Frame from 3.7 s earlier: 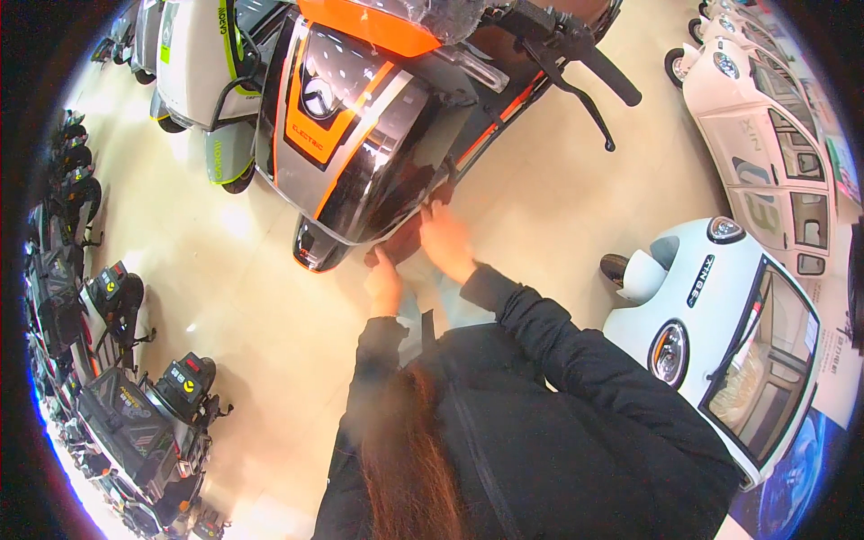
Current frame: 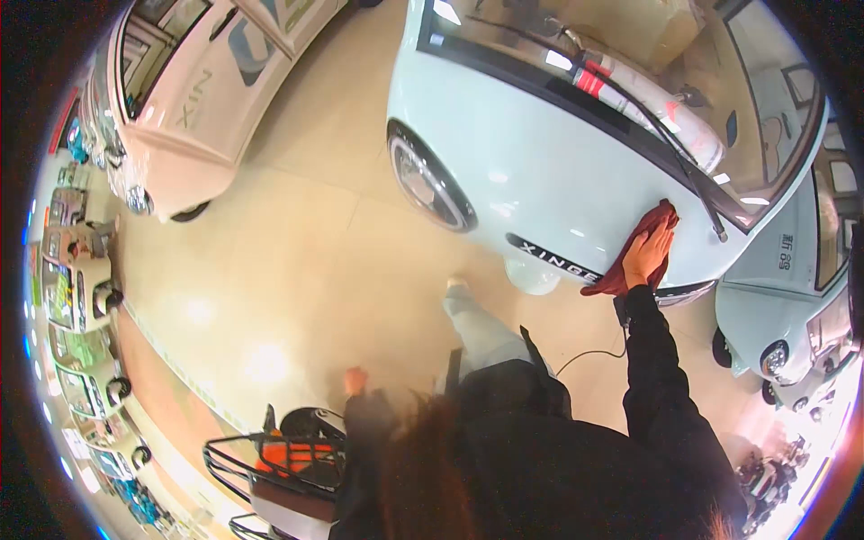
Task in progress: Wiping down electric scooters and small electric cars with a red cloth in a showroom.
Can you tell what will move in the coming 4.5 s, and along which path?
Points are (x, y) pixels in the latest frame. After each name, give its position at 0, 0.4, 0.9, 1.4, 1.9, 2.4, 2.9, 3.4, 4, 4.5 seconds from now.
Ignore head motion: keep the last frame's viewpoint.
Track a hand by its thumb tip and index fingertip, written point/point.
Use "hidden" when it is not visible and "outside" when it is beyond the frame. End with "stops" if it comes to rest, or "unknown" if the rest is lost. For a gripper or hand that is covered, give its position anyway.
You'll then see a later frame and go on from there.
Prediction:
dark red cloth: (632, 256) (607, 241) (488, 141) (498, 153) (613, 216) (484, 163) (431, 124) (429, 137) (489, 157) (617, 211)
left hand: (364, 372)/(361, 371) (327, 349)/(326, 345) (371, 156)/(372, 149) (483, 170)/(473, 166) (561, 233)/(555, 224) (439, 183)/(429, 182) (393, 150)/(386, 150) (387, 160)/(383, 155) (467, 116)/(465, 107) (605, 224)/(616, 186)
right hand: (644, 232)/(666, 217) (631, 220)/(657, 219) (451, 96)/(467, 82) (515, 129)/(530, 115) (637, 210)/(659, 208) (488, 124)/(496, 104) (408, 91)/(409, 71) (410, 105)/(422, 84) (544, 166)/(575, 159) (655, 232)/(676, 234)

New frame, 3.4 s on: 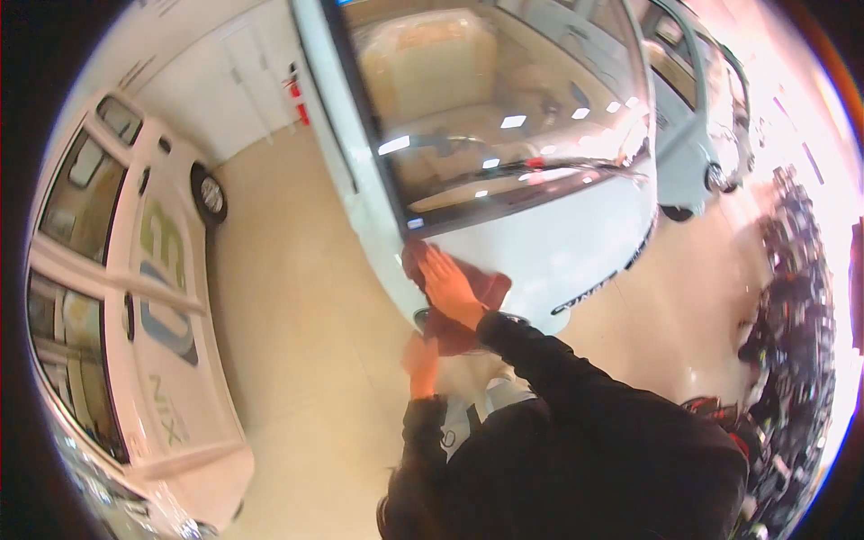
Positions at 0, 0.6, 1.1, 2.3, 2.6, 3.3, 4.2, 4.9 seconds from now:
dark red cloth: (456, 297) (517, 277) (589, 232) (424, 332) (351, 428) (268, 396) (234, 194) (297, 106)
left hand: (433, 338)/(422, 337) (490, 263)/(482, 258) (592, 247)/(581, 219) (431, 347)/(428, 337) (341, 469)/(334, 466) (296, 445)/(292, 453) (207, 244)/(202, 245) (256, 112)/(255, 109)
right hand: (427, 285)/(422, 262) (542, 251)/(555, 229) (612, 219)/(622, 206) (434, 376)/(433, 371) (383, 405)/(391, 400) (247, 335)/(255, 340) (267, 147)/(269, 154) (345, 104)/(357, 89)

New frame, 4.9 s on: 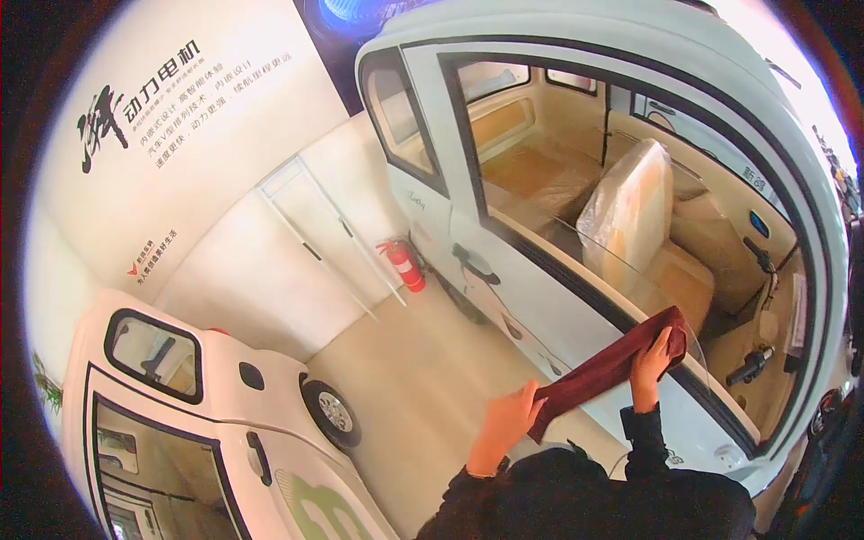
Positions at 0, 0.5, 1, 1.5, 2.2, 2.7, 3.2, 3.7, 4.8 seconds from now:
dark red cloth: (603, 370) (516, 289) (444, 191) (440, 174) (419, 122) (408, 113) (394, 109) (408, 96) (408, 134)
left hand: (541, 400)/(531, 393) (454, 319)/(445, 315) (388, 233)/(383, 229) (401, 193)/(398, 190) (396, 146)/(396, 147) (377, 149)/(380, 160) (374, 141)/(383, 137) (404, 117)/(401, 101) (398, 140)/(395, 138)
right hand: (647, 341)/(668, 322) (563, 271)/(575, 250) (488, 168)/(508, 155) (467, 160)/(494, 154) (425, 103)/(430, 83) (377, 112)/(378, 94) (379, 106)/(370, 93) (406, 82)/(410, 62) (407, 129)/(421, 116)

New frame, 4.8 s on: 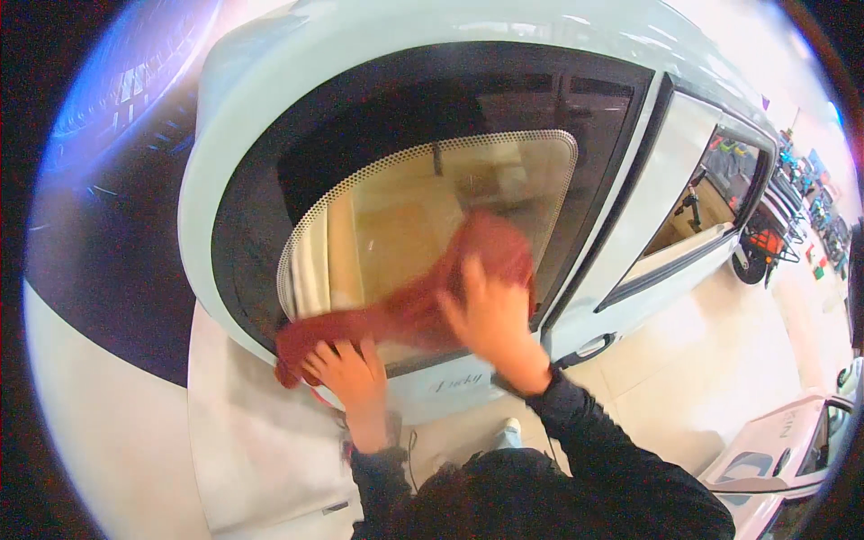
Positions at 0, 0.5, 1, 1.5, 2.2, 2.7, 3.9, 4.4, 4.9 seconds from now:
dark red cloth: (412, 308) (379, 290) (329, 239) (358, 367) (455, 312) (443, 385) (427, 380) (620, 335) (642, 250)
left hand: (359, 339)/(339, 340) (336, 347)/(298, 331) (330, 355)/(285, 353) (368, 392)/(340, 393) (415, 340)/(390, 334) (434, 400)/(424, 388) (417, 368)/(403, 368) (608, 317)/(606, 316) (646, 244)/(643, 234)
right hand: (437, 295)/(466, 245) (405, 265)/(422, 201) (258, 297)/(242, 243) (336, 380)/(325, 354) (462, 316)/(491, 271) (471, 383)/(483, 358) outside (785, 502)/(783, 502) (657, 328)/(665, 303)

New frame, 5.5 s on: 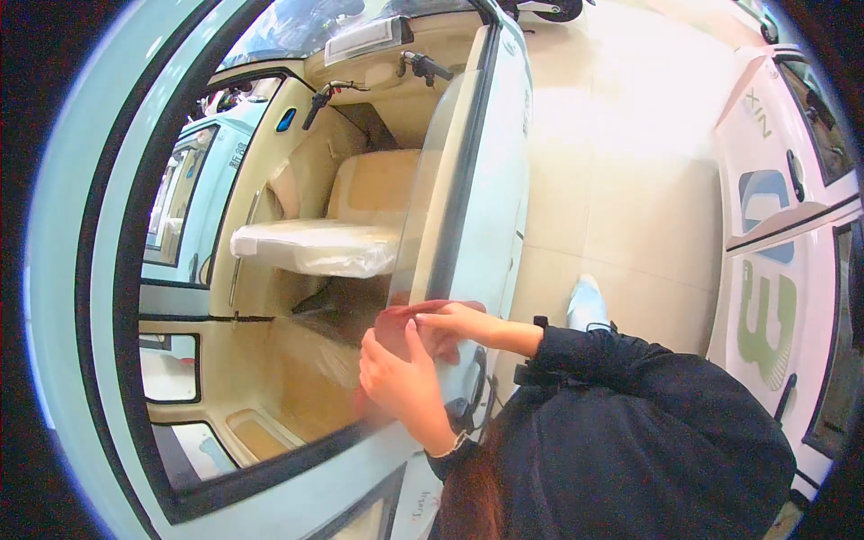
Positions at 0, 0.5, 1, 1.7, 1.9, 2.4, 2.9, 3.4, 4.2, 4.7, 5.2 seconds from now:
dark red cloth: (405, 335) (450, 176) (462, 97) (424, 209) (398, 314) (387, 349) (399, 304) (433, 145) (453, 98) (447, 159) (421, 334)
left hand: (405, 323)/(373, 332) (437, 159)/(417, 166) (464, 91)/(453, 98) (425, 217)/(412, 231) (410, 320)/(392, 327) (399, 366)/(368, 370) (402, 320)/(376, 329) (433, 156)/(416, 163) (448, 98)/(446, 96) (431, 174)/(416, 152) (409, 348)/(395, 320)
right hand: (417, 315)/(423, 341) (457, 158)/(458, 170) (455, 76)/(462, 92) (414, 186)/(422, 183) (395, 298)/(402, 286) (397, 368)/(373, 358) (400, 287)/(403, 273) (437, 122)/(433, 122) (461, 71)/(453, 83) (461, 160)/(461, 132) (439, 331)/(436, 317)

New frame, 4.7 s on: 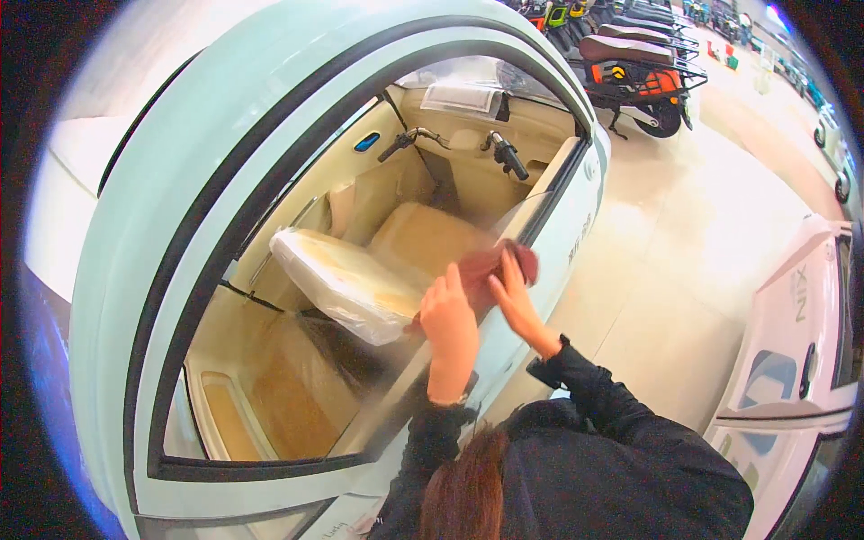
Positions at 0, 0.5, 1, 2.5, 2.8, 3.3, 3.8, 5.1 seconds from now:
dark red cloth: (478, 277) (394, 412) (414, 400) (577, 186) (588, 184) (588, 189) (624, 133) (608, 104)
left hand: (456, 290)/(451, 265) (378, 422)/(375, 398) (430, 417)/(425, 397) (584, 186)/(577, 183) (598, 186)/(593, 177) (591, 197)/(589, 184) (623, 139)/(618, 125) (606, 104)/(598, 107)
right hand: (491, 280)/(504, 250) (411, 413)/(413, 401) (439, 409)/(426, 396) (607, 206)/(605, 206) (613, 193)/(610, 190) (605, 178)/(605, 177) (634, 127)/(628, 128) (606, 96)/(587, 100)

